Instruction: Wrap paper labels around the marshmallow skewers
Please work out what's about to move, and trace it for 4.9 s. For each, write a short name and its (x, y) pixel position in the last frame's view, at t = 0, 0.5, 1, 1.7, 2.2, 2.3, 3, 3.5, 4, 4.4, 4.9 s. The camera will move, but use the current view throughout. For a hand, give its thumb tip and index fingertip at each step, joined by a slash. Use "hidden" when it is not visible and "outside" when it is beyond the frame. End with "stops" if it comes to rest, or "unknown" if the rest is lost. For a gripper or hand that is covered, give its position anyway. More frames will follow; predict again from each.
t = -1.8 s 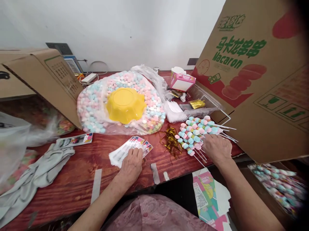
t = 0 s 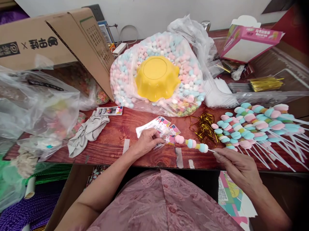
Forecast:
pastel marshmallow skewer: (191, 144) (190, 144) (192, 142) (183, 147) (177, 144) (178, 143) (173, 151) (171, 153) (166, 159) (161, 158) (166, 154)
clear printed wrapper: (165, 139) (165, 139) (165, 138) (167, 142) (169, 142) (170, 142) (174, 151) (175, 153) (167, 158) (162, 157) (167, 153)
left hand: (164, 140)/(158, 141) (163, 139)/(165, 141) (163, 138)/(162, 138) (168, 143)/(168, 144) (169, 142)/(169, 142) (173, 151)/(173, 138) (178, 154)/(175, 153) (178, 147)/(174, 149) (173, 144)/(173, 152) (174, 144)/(171, 151) (170, 160)/(171, 165)
right hand: (216, 156)/(211, 153) (214, 157)/(209, 154) (214, 156)/(210, 152) (211, 154)/(203, 151) (204, 153)/(196, 150) (204, 153)/(197, 149) (185, 155)/(178, 156) (186, 145)/(176, 142) (175, 148)/(173, 151) (180, 141)/(176, 136) (178, 159)/(182, 167)

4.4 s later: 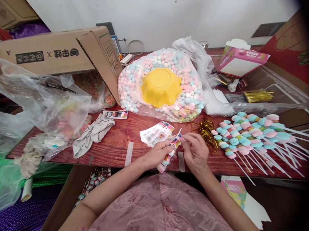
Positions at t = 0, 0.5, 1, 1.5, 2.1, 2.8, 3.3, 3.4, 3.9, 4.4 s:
pastel marshmallow skewer: (167, 160) (171, 156) (176, 153) (172, 160) (171, 149) (174, 152) (167, 176) (168, 178) (175, 171) (181, 152)
clear printed wrapper: (167, 158) (172, 155) (176, 153) (173, 159) (172, 148) (175, 152) (168, 176) (169, 177) (176, 173) (181, 152)
gold twist tie: hidden hidden hidden (224, 143) (173, 144) (179, 151) (183, 177) (184, 180) (184, 179) (184, 147)
left hand: (179, 146)/(175, 153) (175, 162)/(175, 167) (178, 154)/(171, 162) (186, 151)/(182, 158) (175, 148)/(175, 156) (180, 149)/(179, 158) (184, 178)/(182, 180) (186, 184)/(182, 183) (180, 185)/(177, 179) (181, 165)/(184, 168)
right hand: (185, 145)/(181, 139) (182, 162)/(186, 170) (228, 157)/(219, 151) (229, 144)/(227, 149) (179, 147)/(173, 132) (180, 153)/(181, 154) (197, 177)/(183, 175) (196, 181)/(182, 179) (189, 177)/(184, 180) (186, 147)/(191, 154)

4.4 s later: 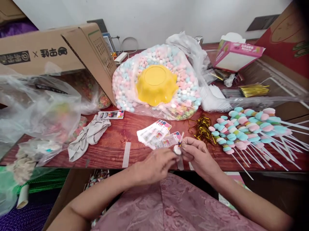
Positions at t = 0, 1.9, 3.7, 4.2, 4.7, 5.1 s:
pastel marshmallow skewer: hidden hidden (231, 143) (234, 146) (252, 149) (245, 148)
pile of gold twist ties: (204, 130) (204, 130) (206, 123) (207, 128) (204, 131) (198, 124)
right hand: (181, 145)/(187, 152) (168, 160)/(166, 163) (247, 165)/(245, 163) (246, 168)/(246, 166) (256, 168)/(253, 167) (251, 167)/(250, 166)

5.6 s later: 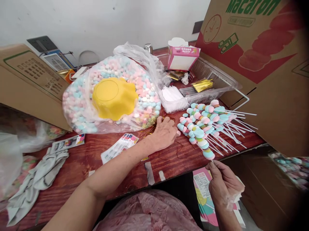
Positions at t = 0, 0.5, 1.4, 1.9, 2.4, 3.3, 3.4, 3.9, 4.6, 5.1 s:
pastel marshmallow skewer: (203, 144) (190, 153) (156, 160) (170, 157) (170, 161) (163, 161) (162, 163) (159, 162) (155, 161) (156, 166)
clear printed wrapper: hidden (133, 156) (133, 156) (133, 156) (143, 148) (143, 160) (143, 160) (142, 159) (142, 163) (142, 163)
small pink marshmallow: (178, 133) (179, 139) (147, 147) (162, 148) (161, 151) (153, 153) (152, 155) (150, 155) (143, 159) (145, 164)
left hand: (177, 134)/(173, 132) (181, 139)/(180, 138) (148, 153)/(151, 147) (149, 165)/(149, 150) (132, 160)/(136, 159) (127, 170)/(132, 171) (127, 170)/(130, 174) (130, 169)/(130, 171) stops
right hand: (210, 163)/(211, 161) (206, 172)/(205, 169) (167, 184)/(166, 177) (180, 178)/(183, 171) (181, 182)/(184, 174) (178, 179)/(175, 174) (177, 181)/(175, 175) (176, 178)/(174, 173) (171, 166)/(174, 171) (175, 172)/(174, 174)

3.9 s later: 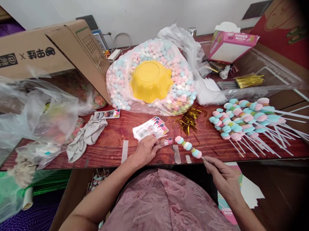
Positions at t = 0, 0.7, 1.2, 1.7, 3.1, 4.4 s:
pastel marshmallow skewer: (188, 146) (186, 144) (186, 149) (181, 153) (164, 150) (164, 152)
clear printed wrapper: (165, 142) (165, 145) (165, 146) (167, 149) (162, 148) (164, 151)
small pink marshmallow: (178, 139) (174, 140) (174, 145) (170, 151) hidden hidden
left hand: (160, 146)/(159, 147) (161, 147)/(162, 148) (161, 147)/(162, 147) (163, 148)/(165, 150) (158, 150)/(158, 145) (169, 165)/(166, 154)
right hand: (205, 163)/(202, 159) (205, 151)/(206, 156) (207, 157)/(204, 159) (207, 160)/(201, 161) (181, 152)/(183, 160) (184, 146)/(184, 150)

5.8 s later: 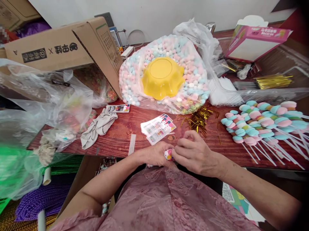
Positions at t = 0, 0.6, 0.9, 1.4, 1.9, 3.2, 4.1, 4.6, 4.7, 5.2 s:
pastel marshmallow skewer: (168, 155) (172, 150) (174, 145) (174, 160) (159, 159) (162, 150) (167, 147) (165, 155) (162, 160) (159, 163)
clear printed wrapper: (168, 155) (173, 150) (177, 142) (175, 158) (159, 159) (164, 149) (168, 146) (166, 155) (162, 160) (159, 163)
gold twist tie: hidden hidden hidden hidden hidden hidden (174, 140) (178, 147) (177, 156) (176, 171)
left hand: (181, 174)/(174, 161) (177, 140)/(178, 144) (173, 136)/(176, 136) (186, 150)/(180, 158) (177, 154)/(171, 159) (170, 146)/(170, 149) (173, 142)/(169, 150) (177, 149)/(174, 155) (178, 157)/(177, 159) (172, 179)/(170, 172)
right hand: (179, 150)/(178, 155) (185, 146)/(173, 141) (178, 142)/(179, 137) (185, 136)/(183, 141) (182, 149)/(174, 148) (194, 149)/(194, 152) (177, 142)/(178, 129) (177, 149)/(178, 153) (181, 155)/(180, 159) (181, 170)/(177, 170)

